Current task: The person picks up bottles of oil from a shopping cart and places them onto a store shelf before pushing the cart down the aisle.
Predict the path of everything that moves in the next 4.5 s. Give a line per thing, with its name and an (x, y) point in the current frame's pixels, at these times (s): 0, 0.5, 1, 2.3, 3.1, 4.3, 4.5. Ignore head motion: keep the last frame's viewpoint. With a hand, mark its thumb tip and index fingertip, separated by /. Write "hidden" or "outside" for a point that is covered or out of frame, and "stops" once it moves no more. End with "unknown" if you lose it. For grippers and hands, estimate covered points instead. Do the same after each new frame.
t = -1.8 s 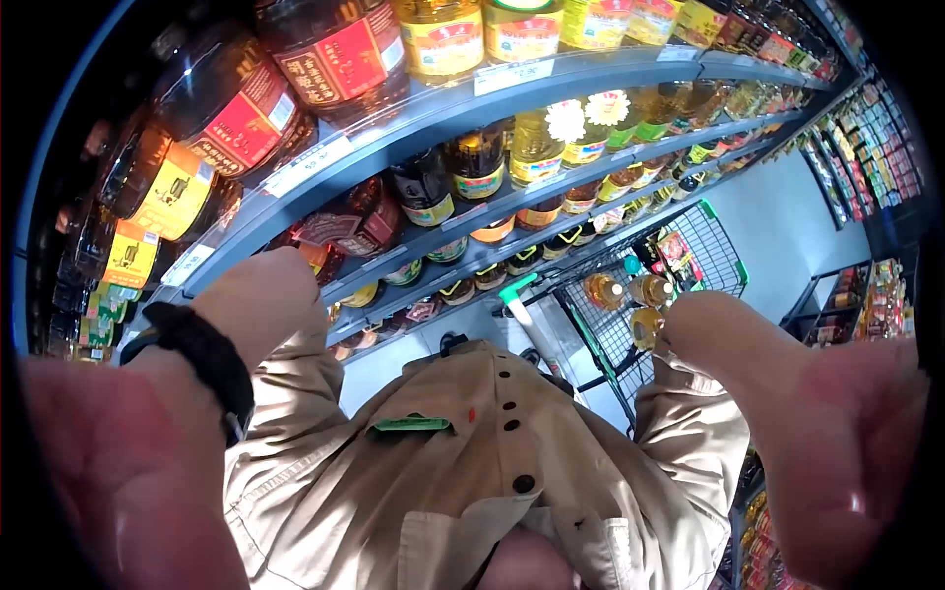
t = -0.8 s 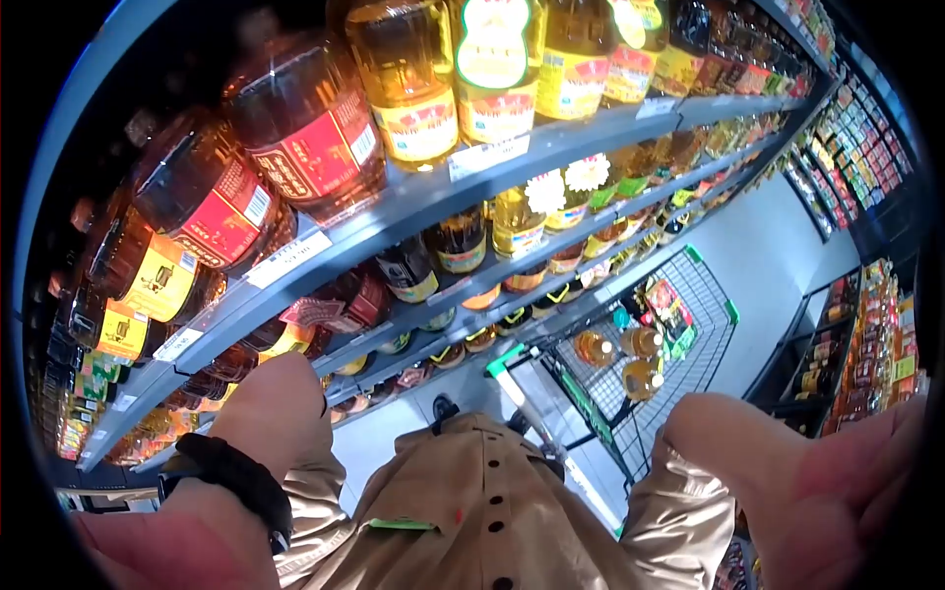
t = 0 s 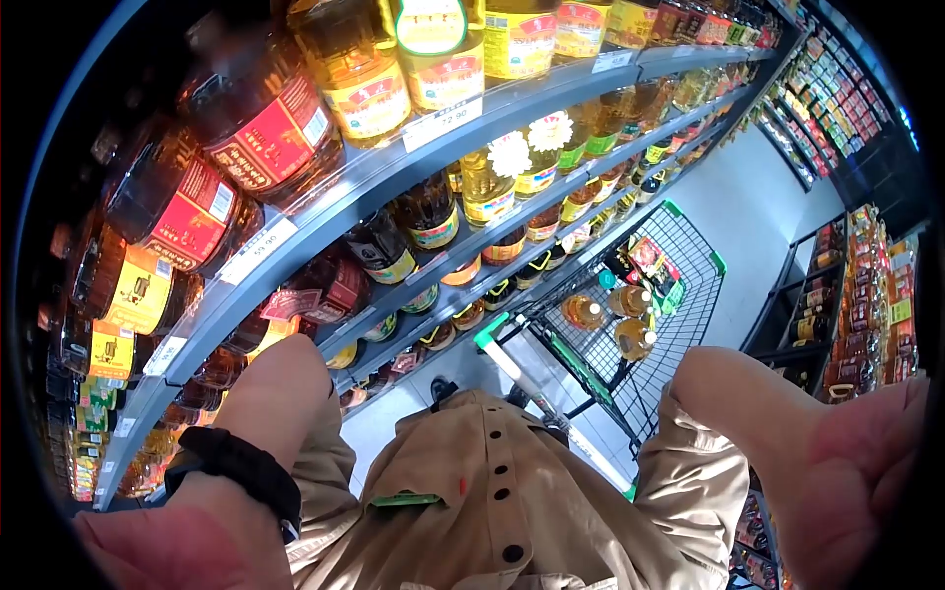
wire shopping cart with green trim: (616, 314) (616, 314) (641, 317) (684, 293) (710, 238) (720, 220) (724, 213)
left hand: (262, 579)/outside (551, 322)/(557, 304) (545, 358)/(543, 339) (599, 312)/(594, 308) (653, 254)/(647, 249) (677, 223)/(673, 217) (685, 219)/(679, 213)

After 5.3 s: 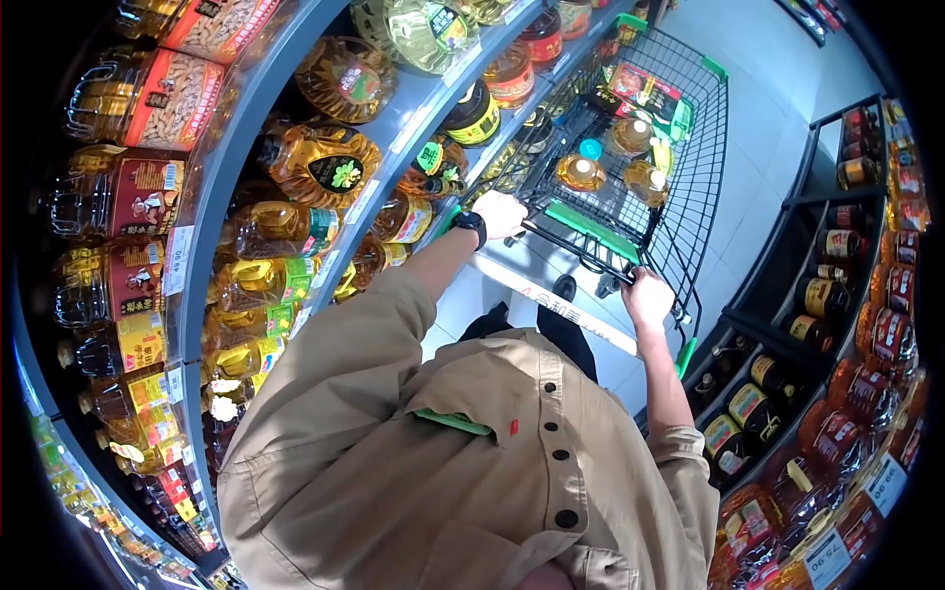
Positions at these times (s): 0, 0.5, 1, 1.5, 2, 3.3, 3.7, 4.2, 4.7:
wire shopping cart with green trim: (620, 170) (629, 151) (615, 130) (621, 121) (643, 110) (636, 136) stops
golden oil bottle with gold cap and red-green label: (645, 183) (645, 183) (645, 183) (645, 183) (645, 183) (653, 195) (639, 211) (646, 215) (648, 215)
left hand: (522, 230)/(514, 223) (531, 210)/(521, 204) (530, 188)/(521, 184) (535, 177)/(526, 173) (546, 170)/(531, 166) (647, 153)/(660, 129) (645, 158)/(659, 147) (645, 150)/(654, 145) (648, 148)/(654, 138)
right hand: (624, 283)/(635, 278) (632, 262)/(644, 259) (631, 246)/(641, 240) (634, 237)/(644, 232) (636, 233)/(647, 229) (652, 170)/(675, 162) (641, 175)/(667, 167) (646, 178)/(666, 165) (653, 170)/(668, 152)

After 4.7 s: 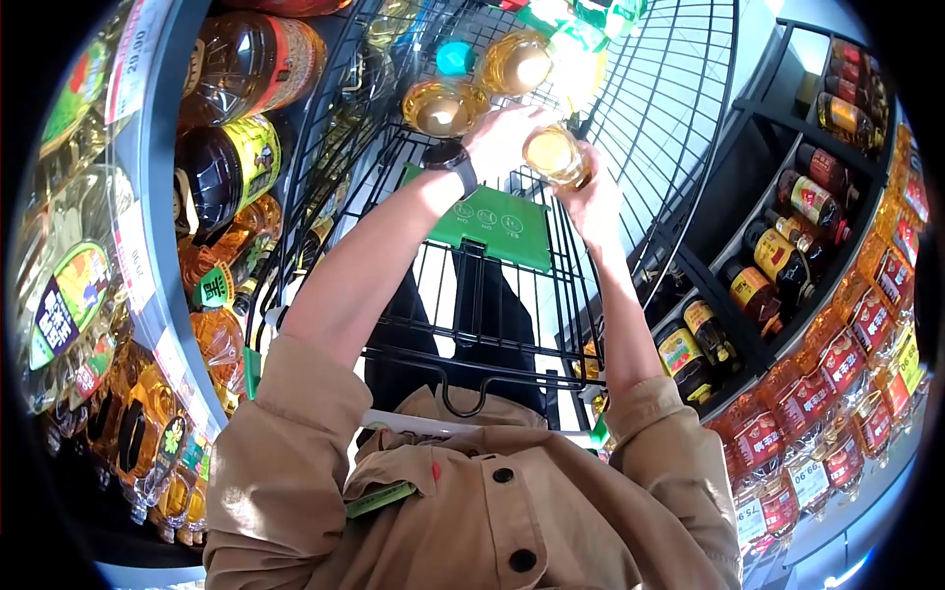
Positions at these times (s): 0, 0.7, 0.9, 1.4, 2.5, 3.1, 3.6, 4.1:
golden oil bottle with gold cap and red-green label: (551, 152) (525, 420) (501, 557) (289, 542) (255, 564) (195, 506) (132, 424) (107, 390)
left hand: (542, 142)/(555, 117) (457, 465)/(457, 400) (404, 575)/outside outside/(227, 577) (259, 588)/outside (212, 543)/(191, 569) (162, 459)/(125, 492) (145, 437)/(110, 445)
right hand: (552, 185)/(582, 143) (502, 531)/(576, 495) outside outside outside (214, 567)/(186, 582) (136, 481)/(96, 487) (128, 439)/(82, 425)

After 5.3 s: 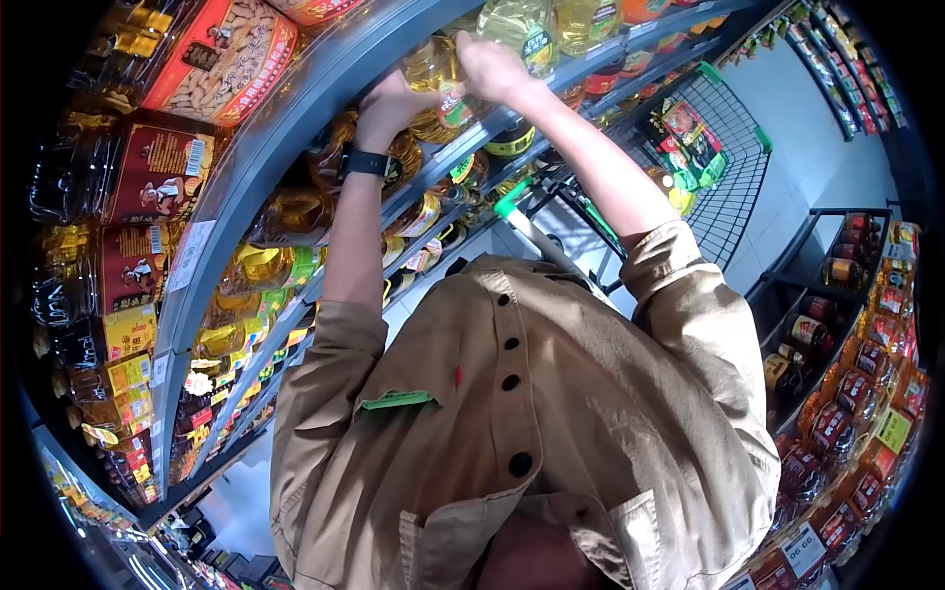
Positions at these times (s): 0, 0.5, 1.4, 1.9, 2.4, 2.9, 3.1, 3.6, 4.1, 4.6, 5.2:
wire shopping cart with green trim: (664, 184) (664, 184) (662, 177) (676, 182) (698, 183) (731, 172) (746, 171) (760, 162) (770, 156) (770, 137) (769, 111)
left hand: (445, 95)/(413, 70) (505, 179)/(498, 152) (561, 220)/(555, 206) (562, 216)/(556, 205) (583, 208)/(576, 198) (617, 192)/(612, 184) (633, 183)/(627, 177) (657, 158)/(648, 156) (670, 143)/(660, 141) (672, 123)/(665, 121) (690, 106)/(682, 103)
right hand: (461, 81)/(468, 50) (586, 228)/(612, 203) (644, 292)/(658, 299) (647, 288)/(659, 293) (663, 281)/(674, 285) (690, 263)/(701, 267) (702, 255)/(712, 259) (720, 234)/(729, 239) (732, 221)/(735, 226) (729, 209)/(738, 213) (737, 195)/(745, 198)

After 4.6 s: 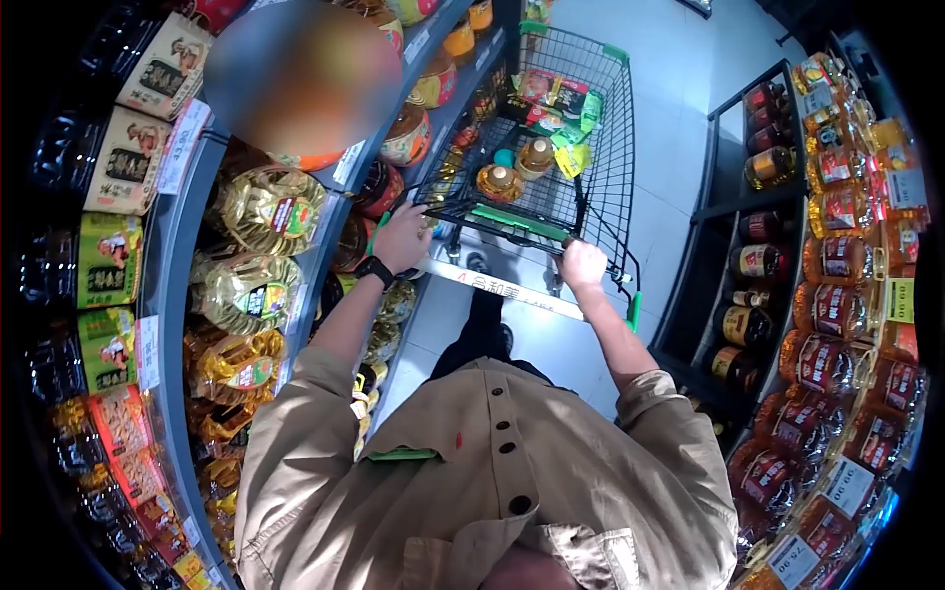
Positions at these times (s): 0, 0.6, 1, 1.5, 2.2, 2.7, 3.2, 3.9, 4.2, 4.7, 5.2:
wire shopping cart with green trim: (546, 155) (545, 117) (548, 107) (575, 92) (612, 78) (622, 73) (613, 67) (621, 63) (623, 61) (623, 59) (610, 57)
left hand: (427, 232)/(422, 231) (441, 189)/(434, 189) (460, 175)/(451, 175) (485, 152)/(477, 151) (515, 119)/(510, 118) (529, 101)/(523, 101) (528, 98)/(524, 101) (534, 101)/(527, 105) (533, 99)/(528, 100) stops
right hand: (554, 257)/(567, 253) (562, 229)/(575, 223) (577, 210)/(589, 207) (598, 195)/(609, 192) (623, 160)/(631, 160) (627, 144)/(637, 146) (627, 140)/(641, 143) (633, 141)/(644, 143) (633, 142)/(644, 142) (633, 140)/(641, 138) (632, 138)/(643, 133)

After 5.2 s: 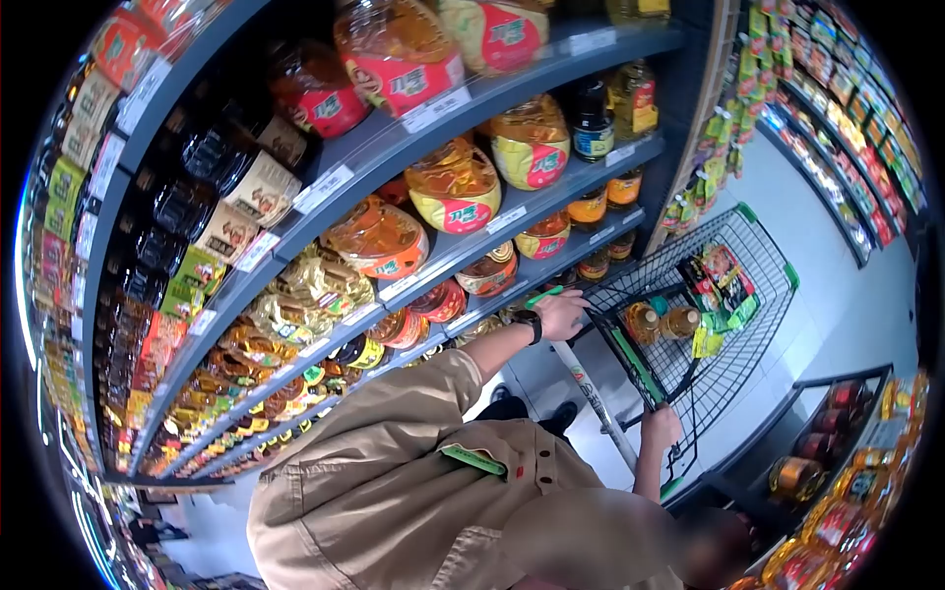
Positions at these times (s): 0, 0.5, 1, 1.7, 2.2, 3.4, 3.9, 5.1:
wire shopping cart with green trim: (682, 322) (677, 320) (659, 316) (650, 317) (644, 325) (640, 336) (667, 331) (706, 314)
left hand: (576, 325)/(571, 325) (576, 328)/(572, 324) (575, 332)/(569, 327) (564, 336)/(561, 328) (549, 338)/(549, 332) (547, 331)/(545, 323) (562, 332)/(559, 325) (615, 320)/(611, 314)
right hand: (645, 408)/(659, 409) (647, 406)/(658, 411) (647, 407)/(657, 413) (634, 410)/(645, 419) (619, 417)/(630, 423) (614, 413)/(626, 420) (631, 417)/(642, 417) (678, 400)/(688, 401)

